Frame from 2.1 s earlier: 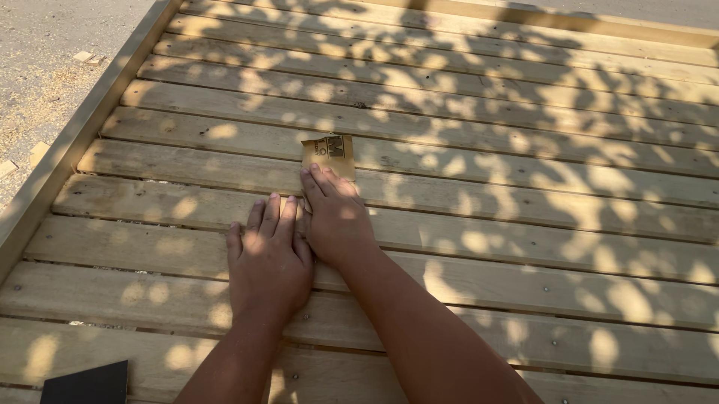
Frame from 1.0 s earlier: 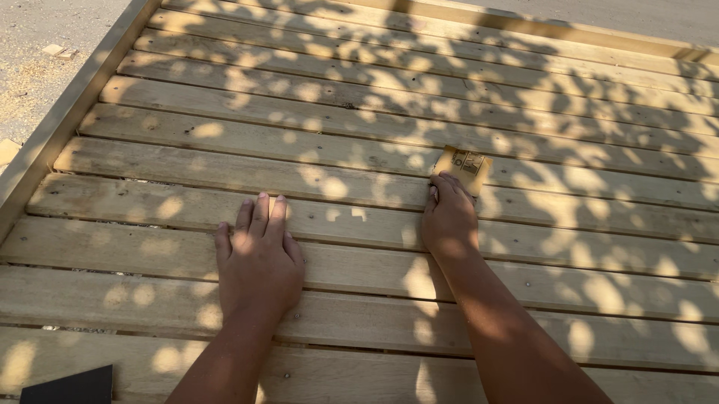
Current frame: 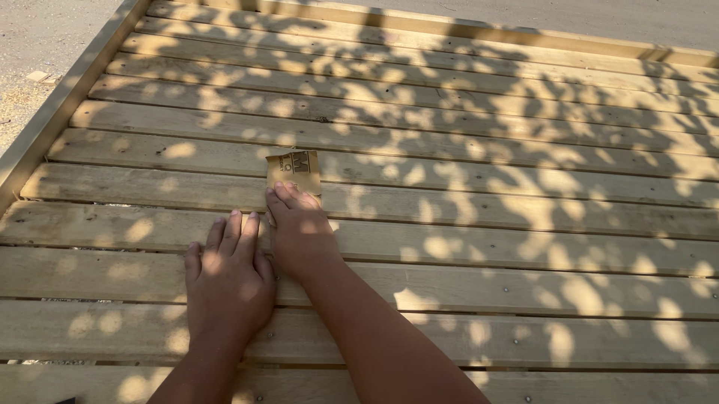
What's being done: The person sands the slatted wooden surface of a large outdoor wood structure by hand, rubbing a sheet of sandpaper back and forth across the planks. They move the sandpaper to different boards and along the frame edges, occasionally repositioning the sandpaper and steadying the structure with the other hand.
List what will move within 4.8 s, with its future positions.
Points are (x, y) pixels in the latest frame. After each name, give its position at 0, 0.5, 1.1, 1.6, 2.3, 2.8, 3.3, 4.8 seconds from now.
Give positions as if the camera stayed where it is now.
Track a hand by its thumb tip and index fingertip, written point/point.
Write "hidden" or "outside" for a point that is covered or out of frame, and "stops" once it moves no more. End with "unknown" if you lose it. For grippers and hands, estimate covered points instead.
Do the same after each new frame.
tan-backed printed sandpaper sheet: (295, 182) (441, 189) (503, 203) (453, 190) (466, 183) (326, 175) (324, 259) (330, 264)
left hand: (259, 255)/(251, 218) (260, 252)/(252, 215) (259, 252)/(250, 216) (261, 253)/(251, 218) (266, 252)/(257, 216) (267, 250)/(257, 215) (247, 269)/(237, 238) (261, 267)/(253, 233)
right hand: (271, 215)/(271, 190) (413, 205)/(418, 183) (471, 213)/(477, 193) (430, 214)/(433, 188) (443, 198)/(444, 180) (304, 206)/(306, 180) (301, 311)/(304, 272) (313, 315)/(308, 270)

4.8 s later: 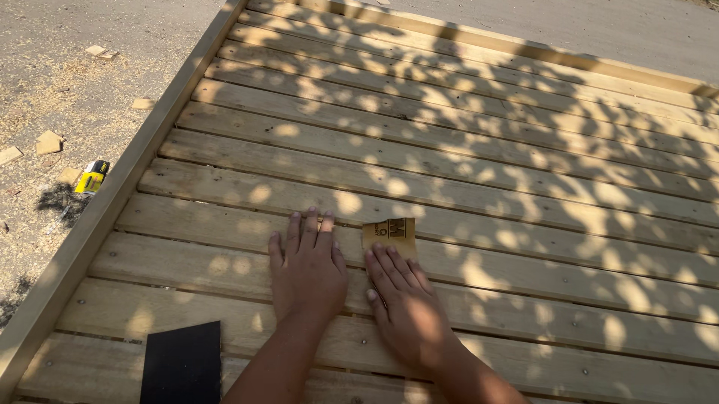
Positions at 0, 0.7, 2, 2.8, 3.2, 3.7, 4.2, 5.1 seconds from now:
tan-backed printed sandpaper sheet: (392, 249) (378, 318) (396, 285) (385, 304) (381, 315) (428, 242) (415, 222) (482, 203)
black sandpaper sheet: (182, 368) (182, 368) (182, 368) (202, 310) (537, 319) (593, 348) stops
left hand: (334, 244)/(326, 214) (328, 299)/(327, 258) (290, 300)/(274, 263) (220, 311)/(145, 295) (488, 295)/(471, 272) (320, 242)/(310, 212) (259, 211)/(252, 180) (259, 214)/(250, 181)
right hand: (374, 292)/(371, 253) (366, 376)/(358, 325) (388, 335)/(380, 292) (372, 365)/(363, 317) (364, 373)/(363, 330) (392, 270)/(405, 230) (382, 245)/(400, 217) (448, 214)/(462, 188)

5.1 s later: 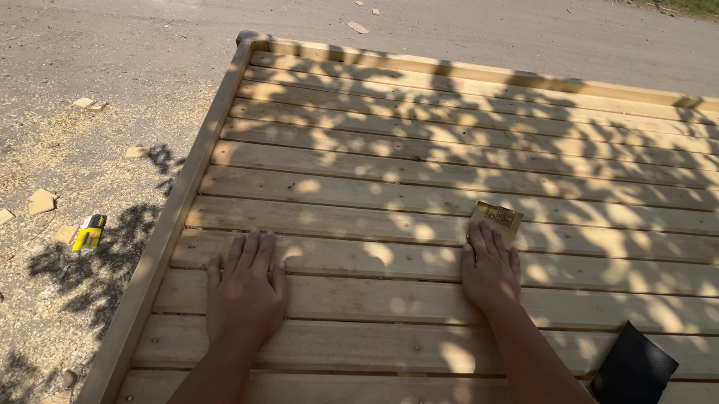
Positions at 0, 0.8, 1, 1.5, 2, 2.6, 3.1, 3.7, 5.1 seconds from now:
tan-backed printed sandpaper sheet: (493, 229) (331, 384) (343, 396) outside outside outside outside outside outside
left hand: (279, 266)/(265, 233) outside outside outside outside outside outside outside outside
right hand: (461, 243)/(471, 216) outside outside outside outside outside outside outside/(355, 388) outside

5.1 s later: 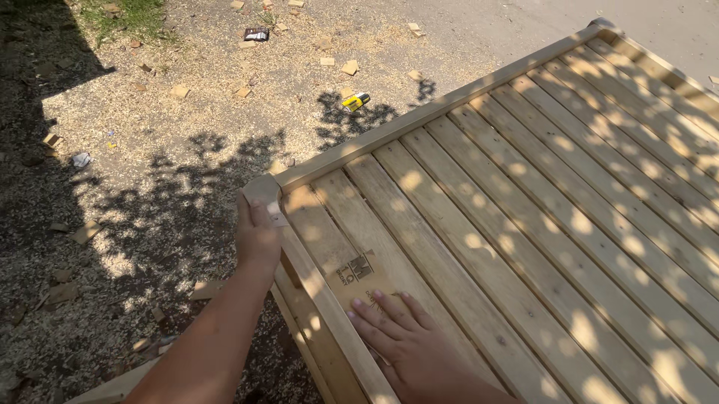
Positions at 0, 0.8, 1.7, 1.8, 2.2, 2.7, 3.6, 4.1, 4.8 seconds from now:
tan-backed printed sandpaper sheet: (367, 292) (314, 219) (341, 255) (342, 257) (314, 219) (314, 234) (309, 222) (309, 220) (342, 208)
left hand: (254, 197)/(236, 181) (250, 185)/(256, 196) stops
right hand: (375, 353)/(356, 315) (305, 253)/(292, 216) (368, 318)/(319, 259) (357, 314)/(323, 258) (300, 250)/(290, 208) (308, 260)/(287, 231) (309, 257)/(288, 225) (305, 252)/(286, 218) (323, 237)/(309, 212)

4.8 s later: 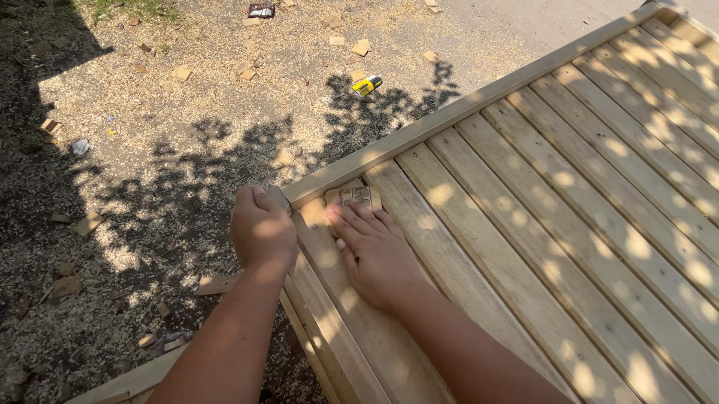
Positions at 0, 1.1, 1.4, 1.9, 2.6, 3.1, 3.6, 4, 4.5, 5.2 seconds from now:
tan-backed printed sandpaper sheet: (357, 215) (356, 268) (342, 252) (368, 295) (380, 277) (445, 372) (384, 281) (369, 249) (417, 327) (386, 288)
left hand: (258, 187)/(265, 199) (260, 181)/(267, 193) (261, 179)/(257, 178) (289, 225)/(258, 195) (296, 218)/(268, 189) (301, 223)/(283, 192) (304, 231)/(285, 189) (308, 229)/(290, 191) (302, 227)/(290, 192) (307, 225)/(308, 214)
right hand: (336, 249)/(320, 220) (353, 310)/(330, 275) (338, 291)/(314, 260) (364, 336)/(340, 302) (372, 312)/(350, 277) outside/(424, 364) (367, 322)/(369, 269) (353, 288)/(346, 239) (402, 370)/(392, 312) (376, 329)/(369, 278)

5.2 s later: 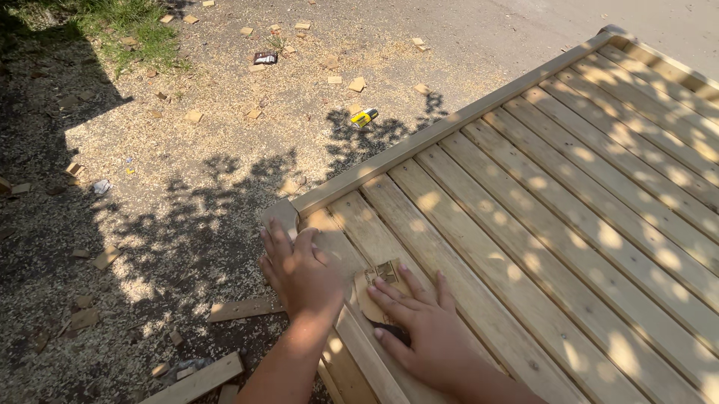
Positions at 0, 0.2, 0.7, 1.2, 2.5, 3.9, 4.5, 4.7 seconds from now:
tan-backed printed sandpaper sheet: (388, 295) (333, 236) (332, 242) (431, 375) (328, 241) (432, 305) (426, 321) (448, 341)
left hand: (313, 240)/(313, 232) (309, 240)/(305, 228) (333, 279)/(355, 246) outside (306, 269)/(316, 277) (431, 350)/(464, 352) (466, 383)/(484, 378) outside
right hand: (380, 334)/(371, 287) (335, 248)/(328, 226) (462, 328)/(471, 285) (465, 318)/(478, 281) outside/(525, 390) outside (578, 402)/(611, 390) (573, 402)/(605, 390)

